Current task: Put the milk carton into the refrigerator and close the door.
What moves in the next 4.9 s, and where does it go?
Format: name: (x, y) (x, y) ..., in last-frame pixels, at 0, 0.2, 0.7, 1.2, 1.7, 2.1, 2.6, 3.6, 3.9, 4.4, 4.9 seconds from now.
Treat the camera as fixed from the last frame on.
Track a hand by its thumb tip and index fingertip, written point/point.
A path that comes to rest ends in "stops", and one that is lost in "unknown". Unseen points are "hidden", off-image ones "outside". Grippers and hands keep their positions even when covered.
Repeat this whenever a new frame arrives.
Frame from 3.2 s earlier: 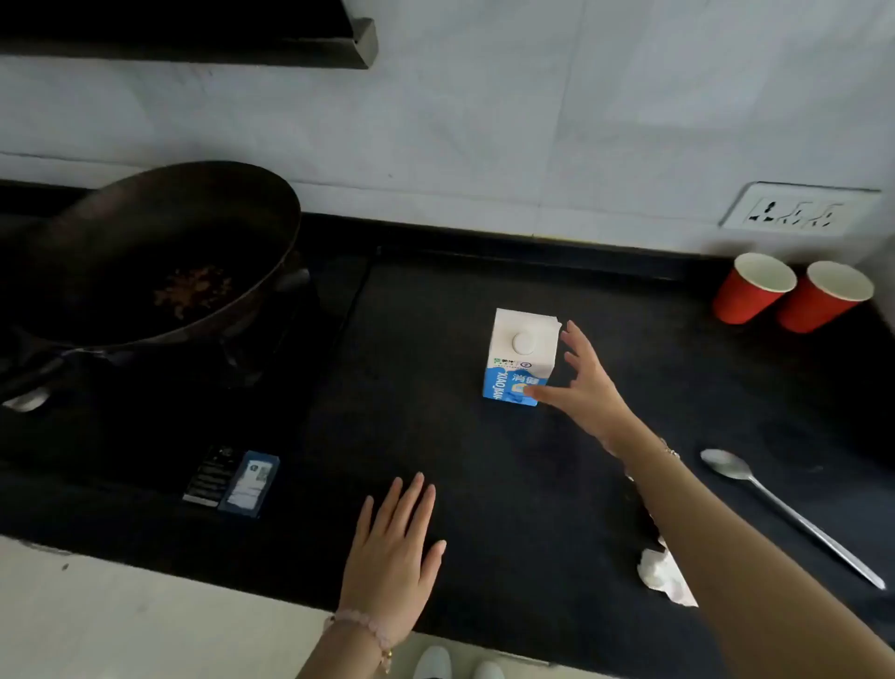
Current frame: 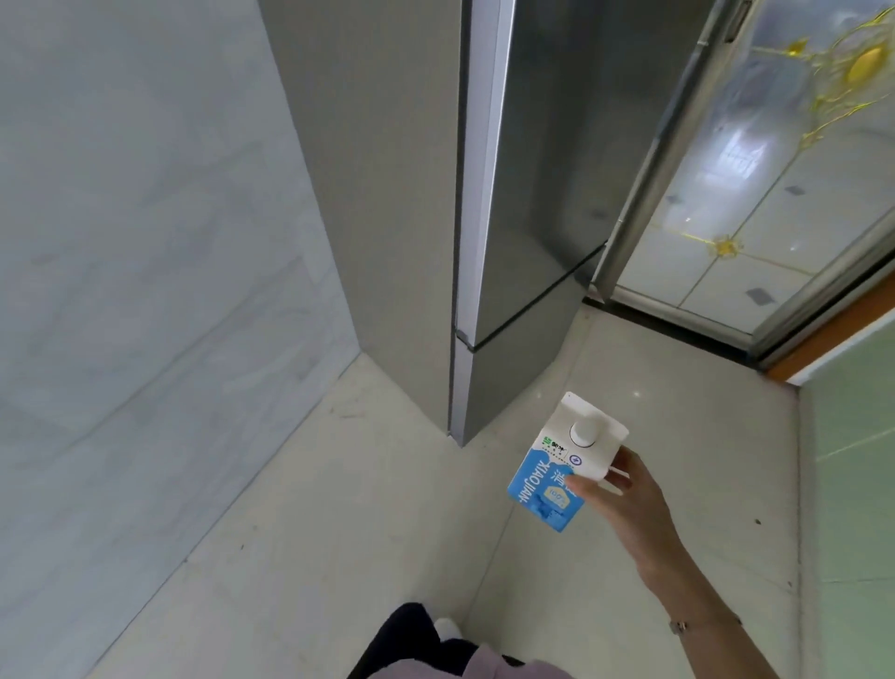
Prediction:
blue and white milk carton: hidden hidden (571, 304) (598, 284) (678, 294) (833, 320) outside outside outside (876, 137) (863, 159)
gray upper refrigerator door: (573, 147) (573, 147) (573, 105) (570, 100) (583, 96) (737, 116) (811, 66) (821, 48) (816, 48) (817, 49) (821, 42)

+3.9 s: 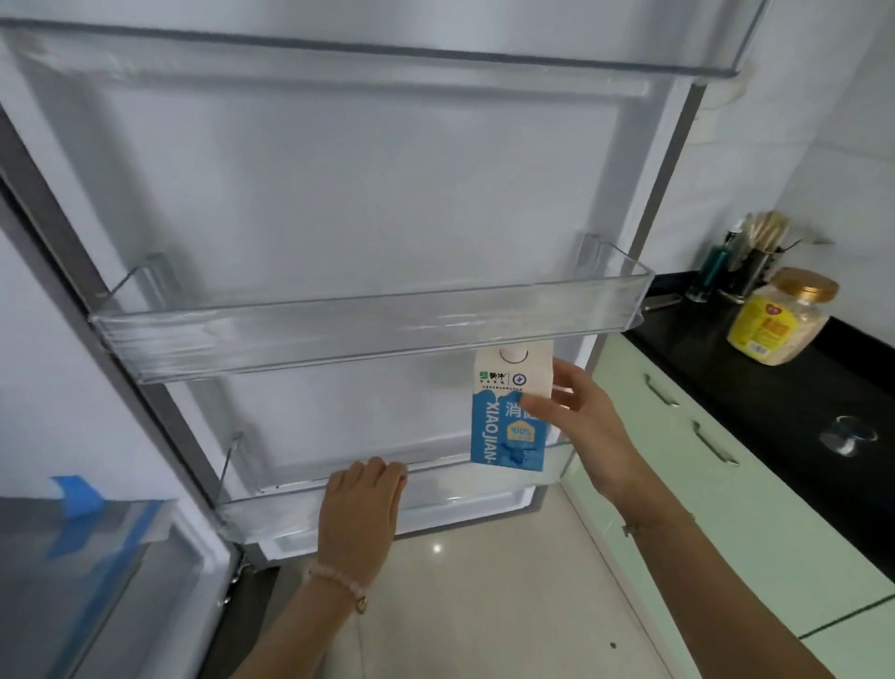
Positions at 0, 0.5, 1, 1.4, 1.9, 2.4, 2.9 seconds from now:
blue and white milk carton: (510, 405) (492, 414) (496, 438) (511, 450) stops
gray upper refrigerator door: (371, 266) (372, 269) (371, 263) (362, 262) (356, 271) (387, 309) (138, 498)
left hand: (400, 471)/(395, 476) (397, 480)/(396, 486) (393, 484)/(395, 490) (405, 475)/(398, 491) (410, 488)/(392, 502) outside unknown
right hand: (518, 400)/(532, 364) (499, 432)/(510, 384) (502, 458)/(502, 402) (593, 390)/(585, 364) (638, 276)/(600, 279) (729, 440)/(716, 477) unknown

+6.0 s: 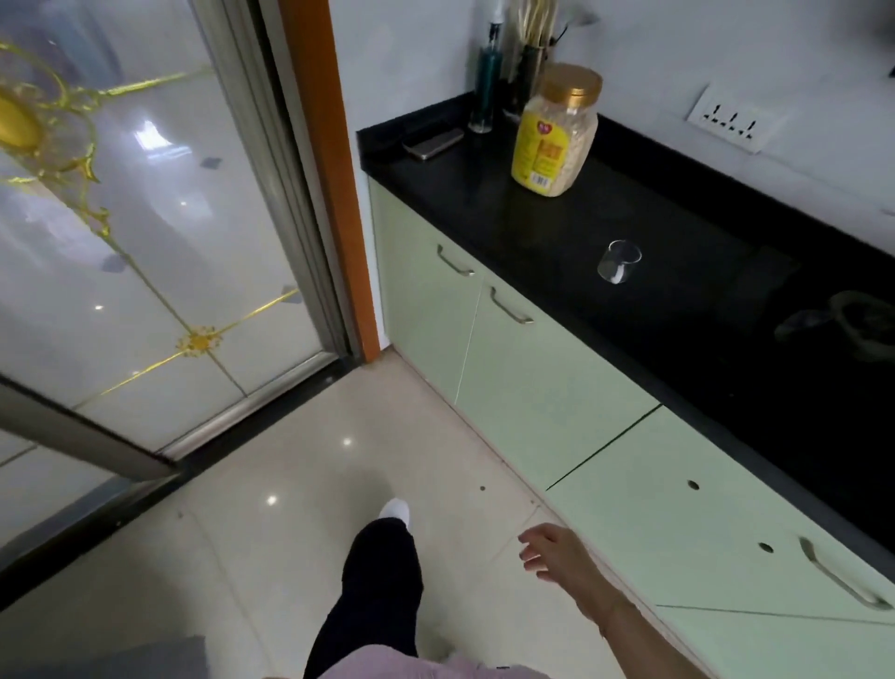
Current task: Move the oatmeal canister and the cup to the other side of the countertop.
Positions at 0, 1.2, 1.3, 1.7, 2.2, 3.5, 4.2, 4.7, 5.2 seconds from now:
oatmeal canister with gold lid and yellow label: (555, 132) (555, 132) (555, 132) (559, 131) (552, 142) (600, 141) (753, 277) (781, 316) (832, 404)
small clear glass cup with handle: (620, 262) (620, 262) (620, 262) (620, 262) (620, 262) (620, 262) (620, 262) (621, 256) (701, 278)
left hand: (184, 677)/outside (457, 190)/(461, 191) (454, 188)/(453, 205) (451, 190)/(452, 204) (450, 194)/(457, 202) (455, 188)/(446, 205) (603, 268)/(608, 269) (626, 271)/(623, 281) (683, 273)/(673, 292)
right hand: (530, 543)/(520, 550) (547, 160)/(560, 146) (554, 148)/(588, 134) (549, 123)/(596, 93) (529, 133)/(588, 118) (575, 116)/(642, 126) (728, 257)/(829, 267) (768, 294)/(869, 312) (810, 368)/outside

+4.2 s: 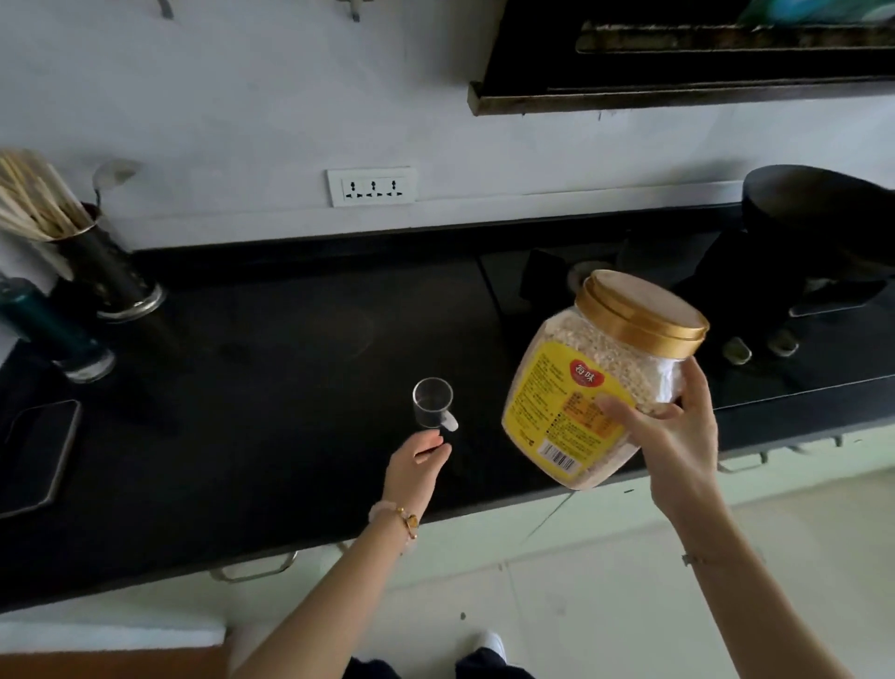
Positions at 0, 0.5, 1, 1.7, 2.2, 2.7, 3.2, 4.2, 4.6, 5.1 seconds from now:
oatmeal canister with gold lid and yellow label: (598, 381) (643, 389) (778, 464) outside outside outside outside outside outside outside
small clear glass cup with handle: (432, 403) (435, 402) (547, 397) outside outside outside outside outside outside outside
left hand: (449, 449)/(446, 433) (458, 418)/(467, 430) (538, 412)/(546, 434) (887, 608)/(885, 636) outside outside outside outside outside outside
right hand: (595, 405)/(653, 345) (652, 411)/(696, 353) (784, 490)/(867, 447) outside outside outside outside outside outside outside

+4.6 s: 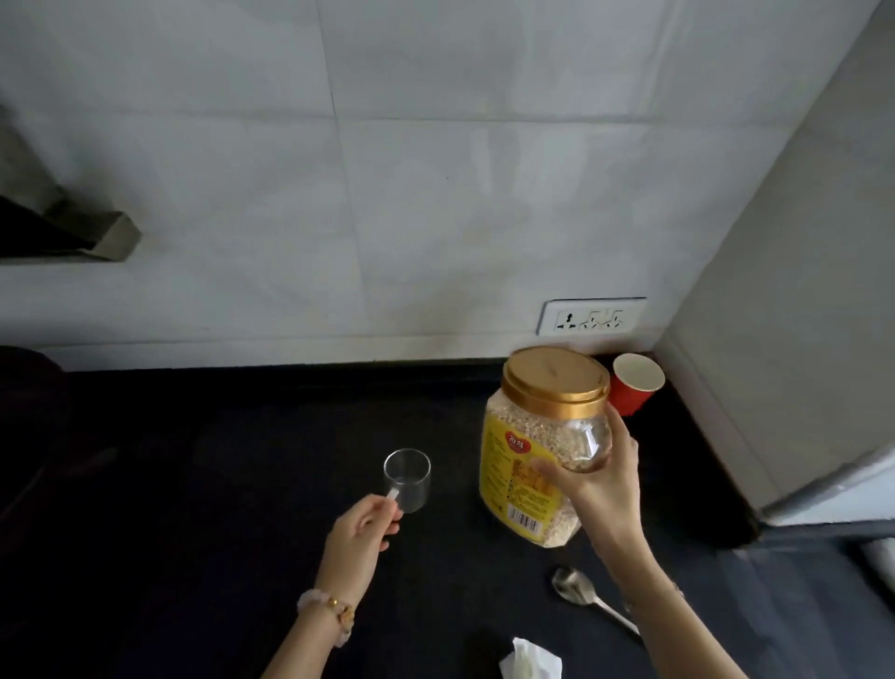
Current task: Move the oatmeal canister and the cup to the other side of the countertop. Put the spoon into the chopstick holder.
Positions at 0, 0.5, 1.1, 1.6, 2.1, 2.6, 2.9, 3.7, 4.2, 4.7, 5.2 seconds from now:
oatmeal canister with gold lid and yellow label: (544, 447) (511, 383) (504, 362) (507, 363) (507, 364) (507, 364) (507, 364) (507, 364) hidden hidden hidden
small clear glass cup with handle: (407, 479) (416, 427) (417, 409) (419, 407) (420, 407) (420, 407) (420, 407) (420, 407) hidden hidden hidden
long metal spoon: (608, 609) (608, 609) (608, 609) (608, 609) (608, 609) (621, 615) (616, 614) outside outside outside hidden
left hand: (393, 503)/(406, 512) (400, 441)/(411, 451) (388, 408)/(391, 409) (388, 411)/(387, 399) (392, 548)/(400, 531) outside outside outside unknown
right hand: (527, 465)/(593, 394) (505, 417)/(544, 351) (510, 390)/(525, 343) (524, 395)/(531, 337) (584, 462)/(577, 444) (629, 630)/(626, 596) (622, 628)/(618, 620) outside outside unknown

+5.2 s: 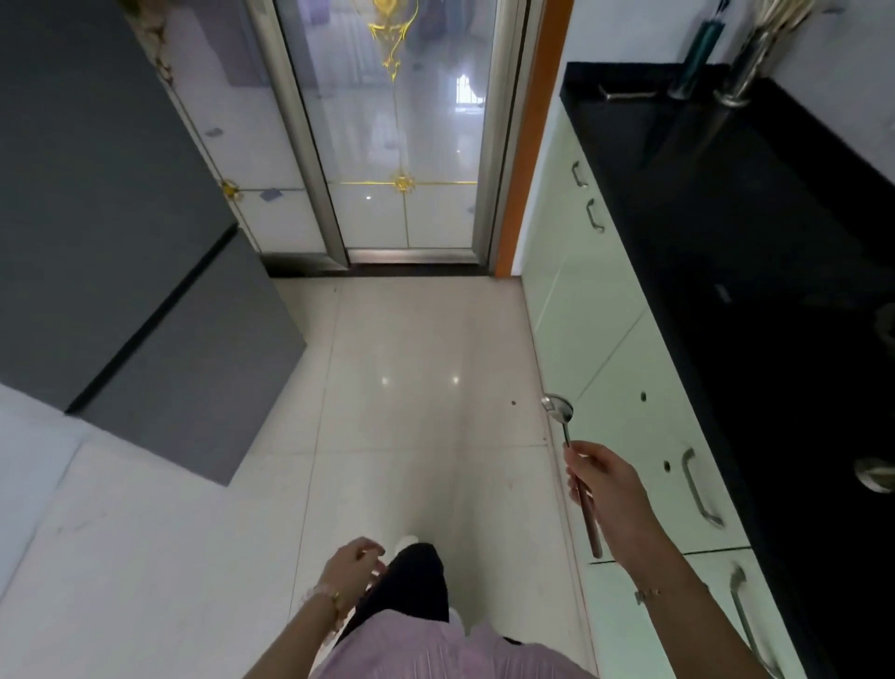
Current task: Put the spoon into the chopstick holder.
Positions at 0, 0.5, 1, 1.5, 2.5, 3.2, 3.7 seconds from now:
long metal spoon: (576, 473) (545, 281) (559, 166) (613, 110) (764, 30) (799, 13) (780, 32)
left hand: (373, 560)/(387, 565) (354, 379)/(364, 386) (426, 239)/(433, 241) (496, 145)/(503, 142) (626, 108)/(631, 123) (618, 126)/(636, 124) (639, 108)/(657, 106)
right hand: (566, 452)/(561, 447) (536, 259)/(533, 260) (554, 145)/(552, 147) (612, 90)/(609, 90) (766, 16)/(766, 11) (787, 8)/(786, 17) (773, 22)/(781, 29)

